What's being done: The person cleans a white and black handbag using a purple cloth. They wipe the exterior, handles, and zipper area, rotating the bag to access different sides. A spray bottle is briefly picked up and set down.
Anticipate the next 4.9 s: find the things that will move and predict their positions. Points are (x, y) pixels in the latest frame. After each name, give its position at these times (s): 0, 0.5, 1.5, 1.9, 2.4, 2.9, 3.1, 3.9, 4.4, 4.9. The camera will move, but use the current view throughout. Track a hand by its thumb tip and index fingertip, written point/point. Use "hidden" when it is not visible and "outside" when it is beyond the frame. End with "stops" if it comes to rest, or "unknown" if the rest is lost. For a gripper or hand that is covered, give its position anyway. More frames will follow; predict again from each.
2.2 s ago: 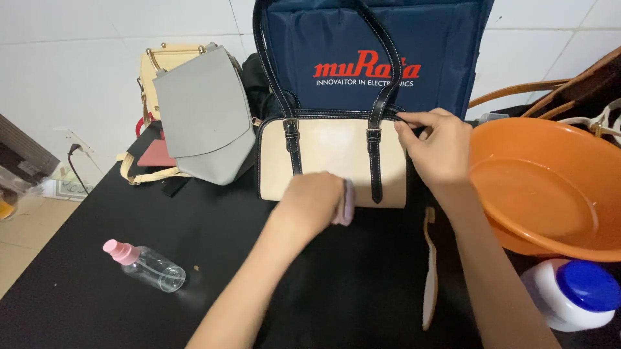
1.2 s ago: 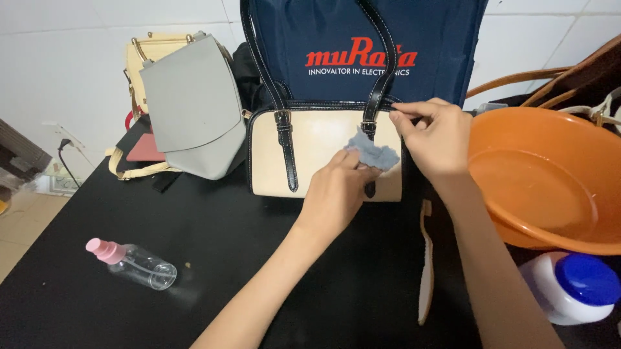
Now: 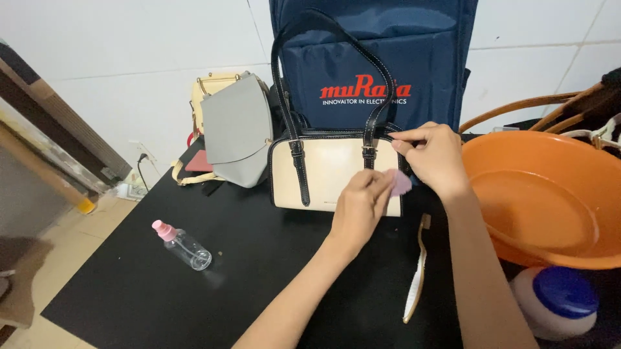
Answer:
white and black handbag: (336, 173) (336, 175) (336, 173) (334, 174) (333, 188) (332, 193) (331, 193) (331, 203) (324, 206) (322, 204)
purple cloth: (398, 182) (325, 216) (279, 187) (286, 211) (295, 137) (379, 155) (392, 155) (315, 179) (310, 178) (308, 174)
left hand: (392, 185)/(395, 177) (315, 205)/(316, 201) (297, 196)/(298, 187) (282, 207)/(281, 208) (295, 137)/(273, 158) (360, 156)/(361, 162) (363, 159)/(358, 166) (304, 182)/(315, 185) (299, 182)/(309, 183) (301, 182)/(308, 181)
right hand: (399, 143)/(394, 134) (397, 143)/(392, 133) (398, 142)/(392, 131) (395, 143)/(391, 133) (390, 175)/(386, 165) (392, 186)/(386, 175) (393, 189)/(387, 176) (392, 212)/(384, 198) (349, 173)/(357, 183) (331, 186)/(324, 176)

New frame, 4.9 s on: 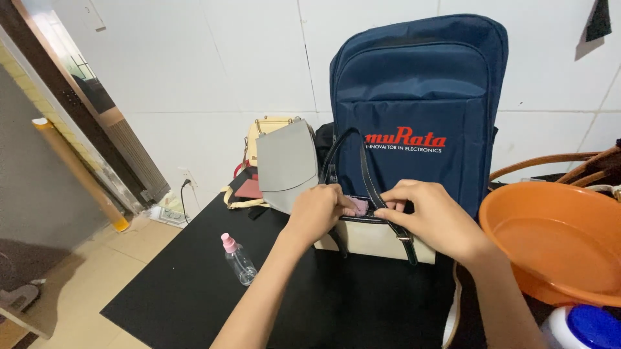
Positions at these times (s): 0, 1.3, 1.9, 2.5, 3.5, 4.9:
white and black handbag: (375, 229) (378, 214) (377, 219) (379, 225) (374, 228) (370, 228)
purple cloth: (357, 206) (310, 283) (325, 170) (352, 198) (409, 212) (433, 219)
left hand: (351, 212)/(356, 212) (305, 278)/(309, 280) (315, 164)/(314, 163) (345, 206)/(346, 200) (387, 209)/(387, 214) (423, 218)/(424, 213)
right hand: (384, 214)/(377, 206) (370, 242)/(369, 231) (415, 194)/(414, 190) (415, 209)/(415, 190) (420, 197)/(416, 196) (428, 203)/(417, 203)

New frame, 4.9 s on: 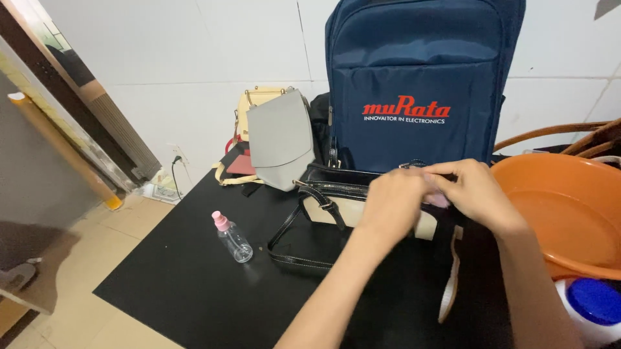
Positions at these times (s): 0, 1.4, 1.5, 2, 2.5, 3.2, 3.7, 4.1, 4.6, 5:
white and black handbag: (369, 204) (383, 204) (382, 204) (373, 207) (378, 209) (370, 207) (369, 204) stops
purple cloth: (435, 194) (324, 169) (329, 169) (403, 193) (351, 198) (320, 220) (223, 270) (266, 239) (241, 251) (254, 253)
clear spray bottle with pink top: (233, 238) (233, 238) (233, 238) (233, 238) (233, 238) (233, 238) (182, 287) (290, 249) (348, 241) (359, 268)
left hand: (424, 193)/(426, 188) (330, 178)/(328, 177) (336, 178)/(335, 176) (406, 199)/(411, 205) (343, 211)/(354, 203) (310, 222)/(313, 215) (205, 263)/(208, 260) (241, 238)/(250, 237) (235, 250)/(236, 231) (244, 241)/(250, 233)
right hand: (430, 177)/(418, 178) (422, 183)/(416, 177) (421, 182)/(416, 176) (423, 187)/(417, 187) (418, 195)/(414, 190) (419, 181)/(418, 178) (413, 183)/(413, 184) (422, 176)/(423, 171) (352, 259)/(359, 246) (382, 286)/(385, 274)

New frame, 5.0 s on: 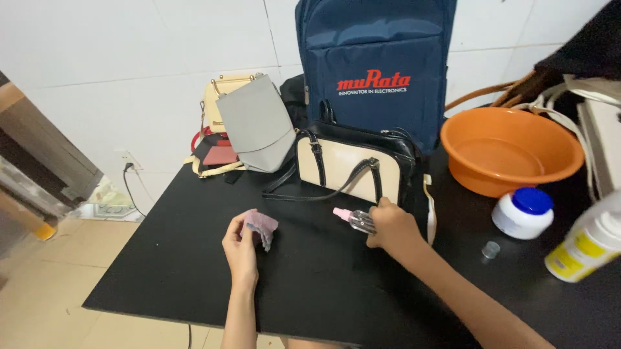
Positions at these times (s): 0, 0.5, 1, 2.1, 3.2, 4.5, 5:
white and black handbag: (353, 163) (353, 163) (353, 163) (348, 166) (323, 182) (323, 188) (304, 193)
purple cloth: (261, 227) (266, 231) (267, 232) (268, 232) (273, 239) (273, 237) (257, 229)
clear spray bottle with pink top: (358, 220) (523, 251) (563, 272) (557, 262) stops
left hand: (249, 218)/(253, 209) (255, 222)/(260, 218) (256, 222)/(262, 222) (259, 221)/(263, 217) (264, 226)/(272, 222) (261, 225)/(269, 229) (243, 226)/(233, 221)
right hand: (376, 234)/(377, 224) (504, 257)/(520, 239) (541, 286)/(573, 252) (393, 163)/(397, 153) (342, 192)/(344, 182) (310, 188)/(320, 172) (280, 185)/(294, 172)

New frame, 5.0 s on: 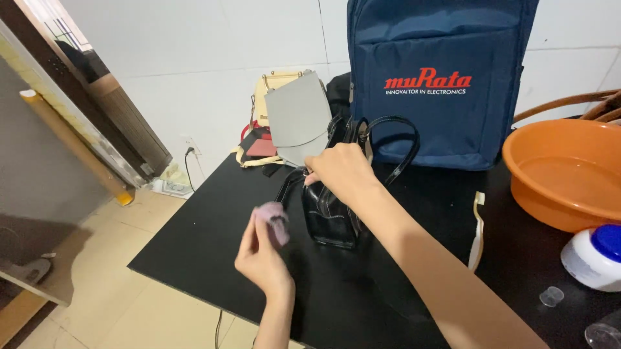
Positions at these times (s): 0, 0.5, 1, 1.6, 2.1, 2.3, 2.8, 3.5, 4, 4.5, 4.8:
white and black handbag: (335, 194) (339, 190) (338, 189) (338, 189) (338, 189) (338, 190) (338, 191) (335, 180) (343, 172) stops
purple cloth: (275, 222) (312, 205) (315, 213) (323, 219) (325, 229) (325, 233) (330, 236) (321, 217) (334, 179) (336, 204) (339, 212)
left hand: (260, 217)/(254, 211) (324, 220)/(322, 208) (326, 226)/(325, 215) (336, 232)/(334, 223) (339, 241)/(336, 232) (337, 240)/(336, 240) (331, 257)/(340, 258) (323, 218)/(320, 211) (342, 195)/(346, 186) (334, 220)/(346, 220) (339, 223)/(345, 231)
right hand: (308, 181)/(324, 170) (309, 184)/(321, 173) (310, 182)/(320, 171) (310, 182)/(321, 171) (310, 183)/(322, 171) (309, 183)/(321, 171) (309, 184)/(319, 174) (314, 167)/(315, 159) (355, 172)/(349, 180) (347, 171)/(339, 167) (348, 171)/(341, 166)

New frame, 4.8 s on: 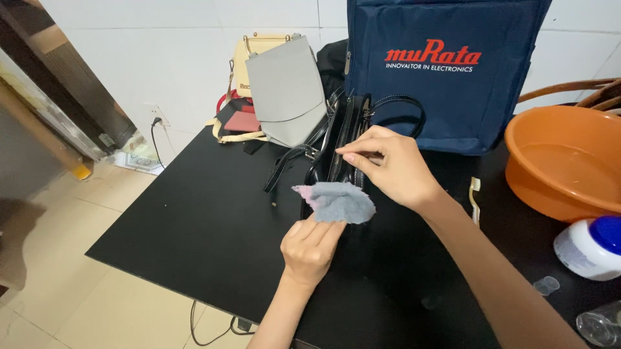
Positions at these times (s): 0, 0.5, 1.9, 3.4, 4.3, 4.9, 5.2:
white and black handbag: (340, 160) (338, 162) (343, 169) (338, 174) stops
purple cloth: (337, 202) (345, 208) (335, 219) (278, 208) (307, 230) (311, 248) (337, 200)
left hand: (337, 214)/(342, 223) (352, 220)/(352, 228) (340, 230)/(338, 246) (265, 217)/(266, 205) (314, 226)/(301, 222) (313, 252)/(311, 245) (336, 213)/(336, 206)

